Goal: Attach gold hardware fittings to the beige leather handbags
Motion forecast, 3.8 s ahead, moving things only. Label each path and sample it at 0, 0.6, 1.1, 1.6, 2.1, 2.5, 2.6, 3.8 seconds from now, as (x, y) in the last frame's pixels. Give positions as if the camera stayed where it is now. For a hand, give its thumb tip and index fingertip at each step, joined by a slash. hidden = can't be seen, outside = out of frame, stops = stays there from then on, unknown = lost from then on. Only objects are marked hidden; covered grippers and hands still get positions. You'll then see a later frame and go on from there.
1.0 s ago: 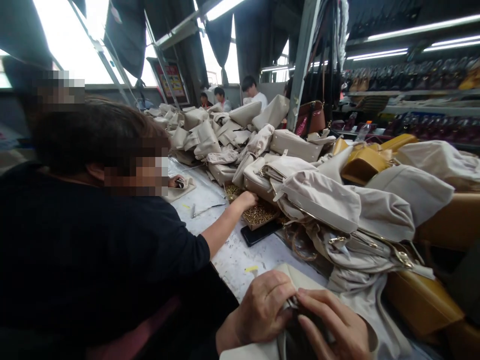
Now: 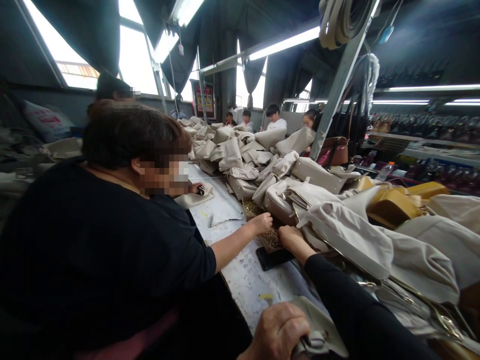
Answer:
beige leather handbag: (315, 332) (319, 338) outside outside outside outside outside outside
left hand: (315, 356)/(313, 337) (310, 343)/(310, 336) (301, 349)/(308, 341) outside outside outside outside (402, 354)/outside
right hand: (277, 240)/(280, 235) (271, 230)/(274, 231) (298, 276)/(295, 269) outside outside outside outside outside/(433, 359)

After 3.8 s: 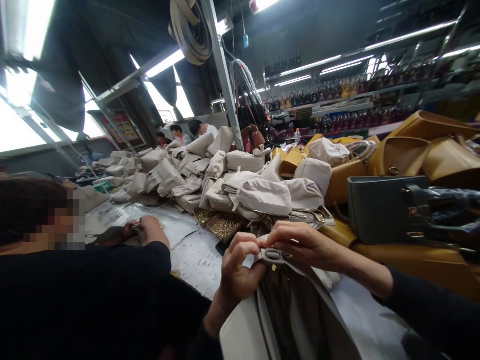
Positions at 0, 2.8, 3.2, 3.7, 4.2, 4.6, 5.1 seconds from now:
beige leather handbag: (285, 315) hidden hidden hidden (291, 316) outside outside

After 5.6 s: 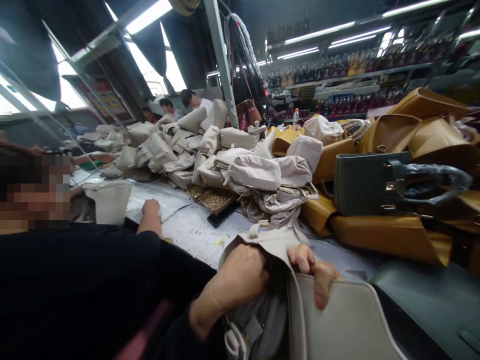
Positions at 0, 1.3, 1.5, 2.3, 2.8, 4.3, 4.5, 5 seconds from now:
beige leather handbag: (285, 305) (268, 276) (265, 272) (259, 246) (259, 228) hidden hidden hidden

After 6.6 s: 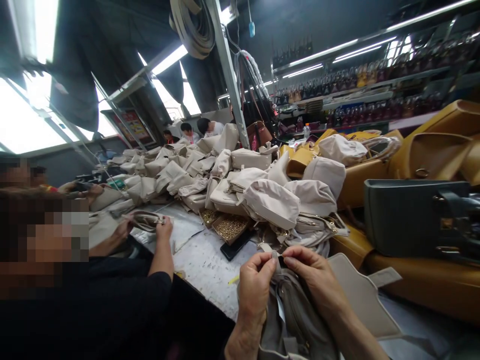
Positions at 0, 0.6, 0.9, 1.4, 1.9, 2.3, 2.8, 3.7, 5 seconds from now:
beige leather handbag: (293, 315) (297, 312) (298, 314) (298, 314) (297, 314) (296, 312) (296, 311) (298, 314) (287, 330)
left hand: (277, 259)/(277, 259) (281, 261)/(283, 259) (281, 262)/(283, 261) (281, 263)/(282, 261) (280, 263)/(283, 262) (281, 263)/(284, 260) (284, 262)/(283, 258) (290, 269)/(293, 270) (277, 270)/(288, 259)
right hand: (284, 260)/(285, 258) (287, 259)/(285, 256) (288, 260)/(287, 256) (287, 260)/(286, 257) (287, 261)/(285, 257) (289, 261)/(288, 258) (291, 260)/(290, 260) (295, 266)/(298, 258) (278, 308)/(278, 314)

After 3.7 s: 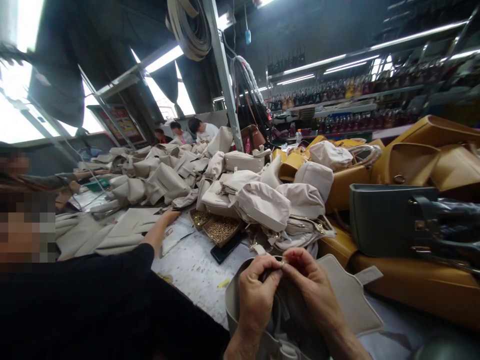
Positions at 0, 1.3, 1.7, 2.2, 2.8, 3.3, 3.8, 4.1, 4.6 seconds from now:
beige leather handbag: (287, 315) (276, 333) (280, 333) (287, 335) (284, 333) (278, 334) (279, 341) (278, 339) (277, 336)
left hand: (279, 270)/(282, 271) (267, 272)/(278, 261) (269, 260)/(272, 251) (280, 266)/(283, 263) (281, 258)/(267, 268) (281, 259)/(271, 269) stops
right hand: (284, 267)/(288, 260) (267, 310)/(267, 316) (269, 310)/(266, 316) (272, 306)/(269, 308) (286, 273)/(282, 276) (280, 274)/(278, 275) (283, 276)/(281, 277) (282, 277)/(280, 276) (278, 276)/(281, 276)

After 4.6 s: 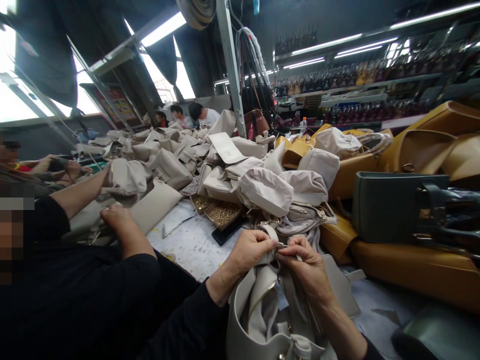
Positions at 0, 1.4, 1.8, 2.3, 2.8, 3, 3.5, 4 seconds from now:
beige leather handbag: (276, 308) (279, 310) (280, 311) (284, 308) stops
left hand: (281, 242)/(272, 252) (282, 240)/(275, 249) (280, 241)/(277, 249) (283, 242)/(281, 248) (287, 240)/(283, 247) (284, 239)/(282, 246) (281, 254)/(282, 248) (279, 246)/(281, 246)

